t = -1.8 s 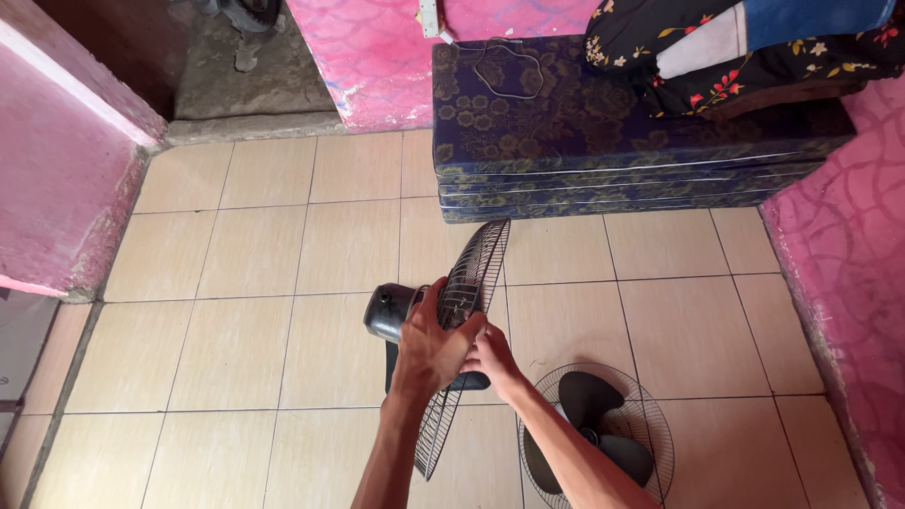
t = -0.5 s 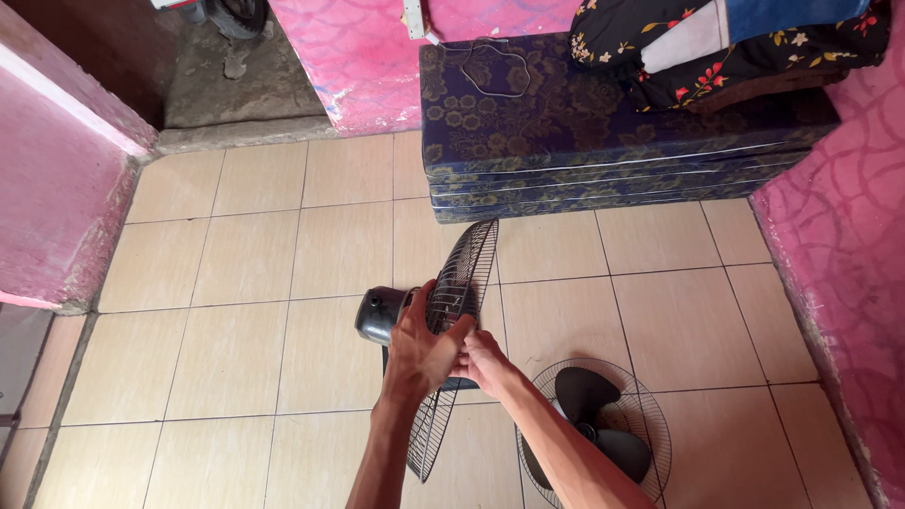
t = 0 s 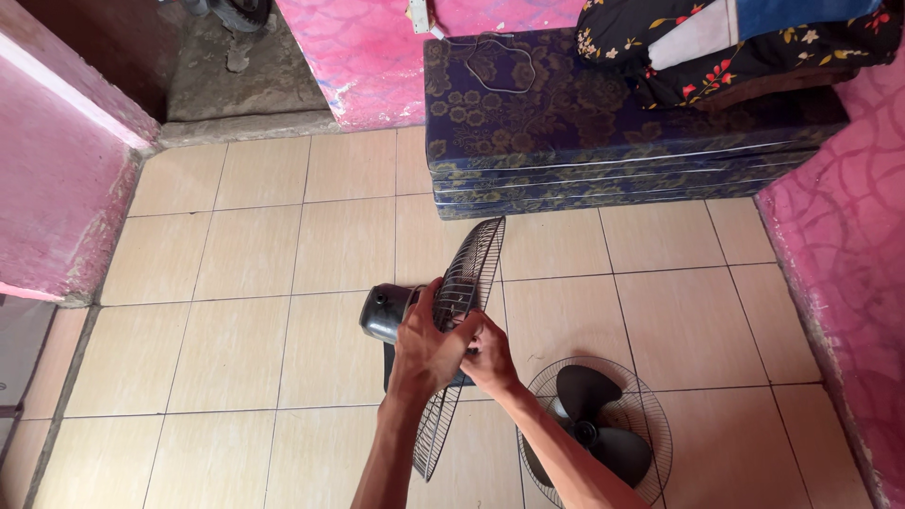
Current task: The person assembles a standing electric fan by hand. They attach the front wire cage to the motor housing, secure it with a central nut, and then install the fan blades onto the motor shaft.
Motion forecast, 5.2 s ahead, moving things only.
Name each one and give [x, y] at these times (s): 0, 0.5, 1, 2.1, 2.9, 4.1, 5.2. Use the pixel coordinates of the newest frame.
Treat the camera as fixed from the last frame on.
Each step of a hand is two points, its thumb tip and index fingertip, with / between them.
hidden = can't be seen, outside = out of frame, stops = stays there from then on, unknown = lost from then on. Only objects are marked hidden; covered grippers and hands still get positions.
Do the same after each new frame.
right hand: [447, 347]/[457, 332] [469, 328]/[453, 338] [451, 353]/[456, 331] [454, 351]/[459, 333] [457, 332]/[454, 331] [456, 350]/[460, 323] [471, 324]/[453, 346]

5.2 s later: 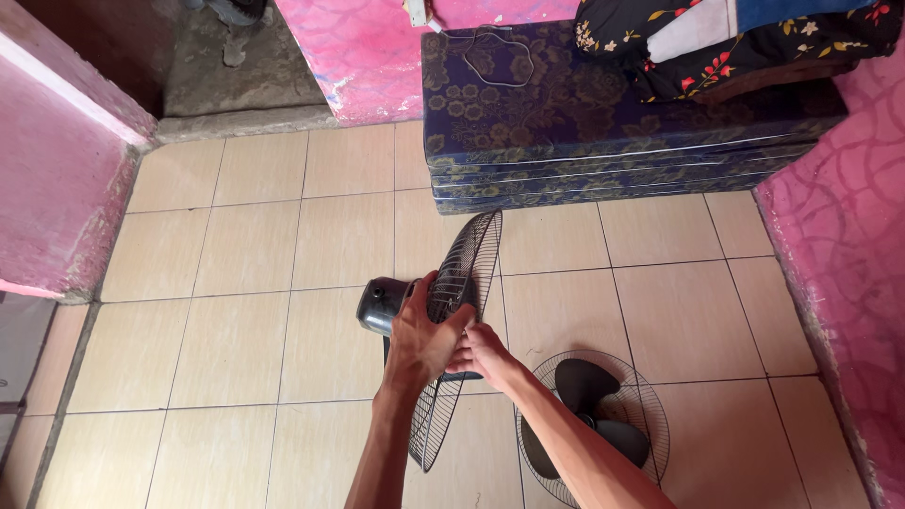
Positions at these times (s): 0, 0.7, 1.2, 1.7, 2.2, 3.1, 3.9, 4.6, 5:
small white plastic nut: hidden hidden hidden hidden hidden hidden [485, 338] [565, 393] [580, 427]
left hand: [465, 313]/[429, 274] [466, 311]/[432, 275] [471, 315]/[429, 278] [465, 308]/[429, 275] [469, 307]/[430, 274] [469, 310]/[432, 274] [469, 309]/[430, 272] [457, 311]/[440, 279] [437, 311]/[419, 292]
right hand: [466, 316]/[448, 338] [453, 350]/[457, 319] [451, 327]/[451, 323] [468, 314]/[458, 312] [442, 340]/[455, 322] [449, 344]/[458, 321] [477, 348]/[490, 323] [557, 398]/[573, 374] [575, 427]/[588, 415]

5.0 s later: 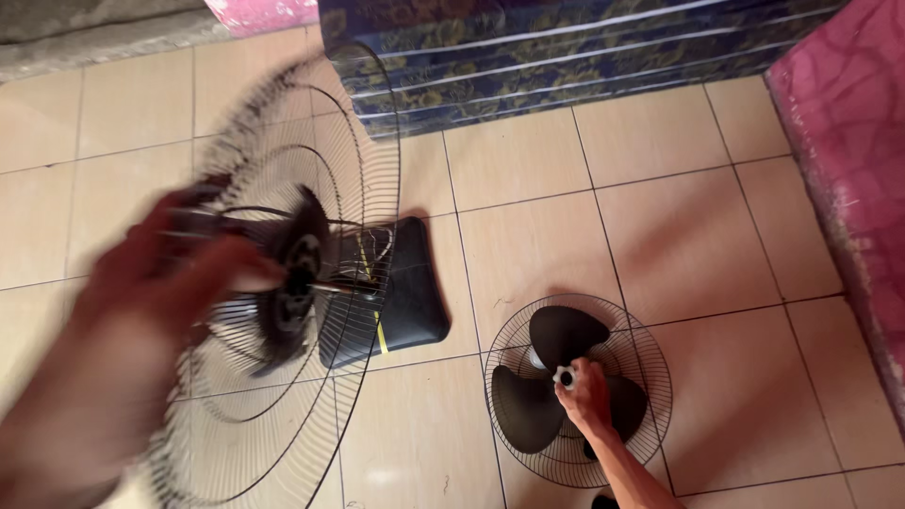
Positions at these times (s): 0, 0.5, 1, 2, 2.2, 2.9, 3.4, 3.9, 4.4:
black wire fan guard with open hub: [290, 280] [297, 289] [249, 278] [480, 304] [523, 321] [583, 377] [575, 369] stops
small white plastic nut: [564, 378] [568, 385] [526, 365] [526, 365] [526, 365] [526, 365] [526, 365] [526, 365] hidden
left hand: [238, 256]/[224, 224] [209, 239]/[207, 196] [190, 254]/[204, 244] [275, 332]/[282, 221] [309, 330]/[309, 274] [470, 385]/[467, 377] [485, 383]/[482, 376] [480, 388]/[467, 373] [146, 332]/[70, 340]
right hand: [557, 382]/[572, 366] [559, 390]/[577, 372] [404, 331]/[383, 349] [605, 345]/[585, 346] [695, 349]/[667, 347] [722, 386]/[707, 383] [680, 373]/[674, 362] [646, 359]/[657, 344] [371, 297]/[371, 281]

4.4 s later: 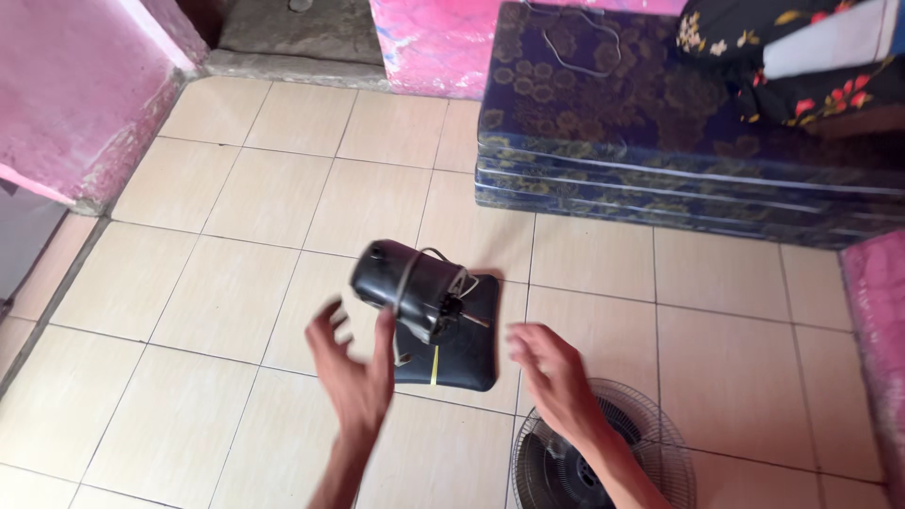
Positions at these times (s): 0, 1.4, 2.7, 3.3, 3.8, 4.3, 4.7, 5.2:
black fan stand with motor: [407, 287] [517, 288] [874, 349] [857, 310] [884, 306] [876, 319] [890, 306] [891, 298]
left hand: [390, 314]/[335, 302] [541, 288]/[494, 239] outside/[898, 299] [875, 328]/[871, 264] outside/[896, 271] outside/[884, 293] outside/[892, 265] [904, 313]/[871, 249]
right hand: [518, 343]/[510, 331] [529, 375]/[524, 396] [770, 420]/[731, 425] [849, 395]/[866, 406] [889, 344]/outside [903, 351]/outside [879, 347]/outside [870, 354]/[903, 360]

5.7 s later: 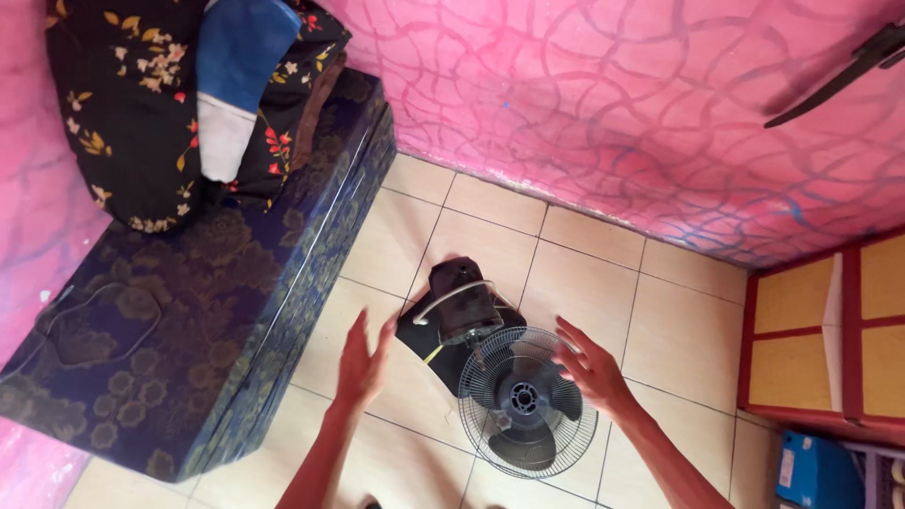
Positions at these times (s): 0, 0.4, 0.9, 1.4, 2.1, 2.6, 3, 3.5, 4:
black wire fan guard with open hub: [525, 397] [525, 397] [525, 397] [525, 397] [559, 435] [568, 443] [569, 441] outside outside
left hand: [391, 326]/[362, 308] [370, 341]/[347, 318] [492, 345]/[479, 290] [435, 330]/[421, 317] [494, 401]/[482, 375] [486, 425]/[489, 405] [482, 458]/[470, 438] [487, 467]/[465, 434] [468, 434]/[469, 420]
right hand: [560, 350]/[559, 321] [559, 360]/[569, 332] [541, 347]/[534, 317] [613, 418]/[613, 397] [634, 480]/[658, 477] [644, 493]/[648, 490] [665, 463]/[674, 450] [593, 451]/[566, 430] [488, 482]/[471, 428]

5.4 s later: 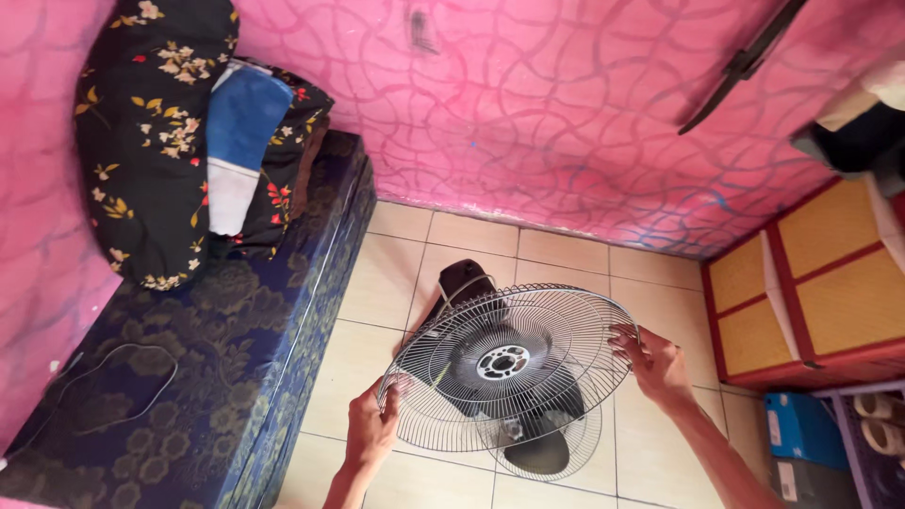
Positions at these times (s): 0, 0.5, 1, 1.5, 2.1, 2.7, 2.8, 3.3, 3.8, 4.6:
black wire fan guard with open hub: [503, 362] [500, 358] [498, 353] [494, 345] [493, 336] [489, 336] [491, 334] [486, 331] [486, 326] [479, 323]
left hand: [395, 385]/[400, 379] [396, 392]/[401, 386] [394, 398]/[402, 375] [390, 396]/[397, 373] [388, 396]/[396, 367] [394, 410]/[400, 372] [396, 409]/[400, 372] [391, 412]/[396, 376] [392, 402]/[396, 371] [389, 376]/[393, 347]
right hand: [625, 340]/[617, 329] [611, 328]/[603, 322] [606, 328]/[597, 321] [599, 315]/[591, 312] [592, 304]/[585, 303] [580, 290]/[575, 290] [580, 287]/[574, 285] [573, 282]/[568, 282] stops

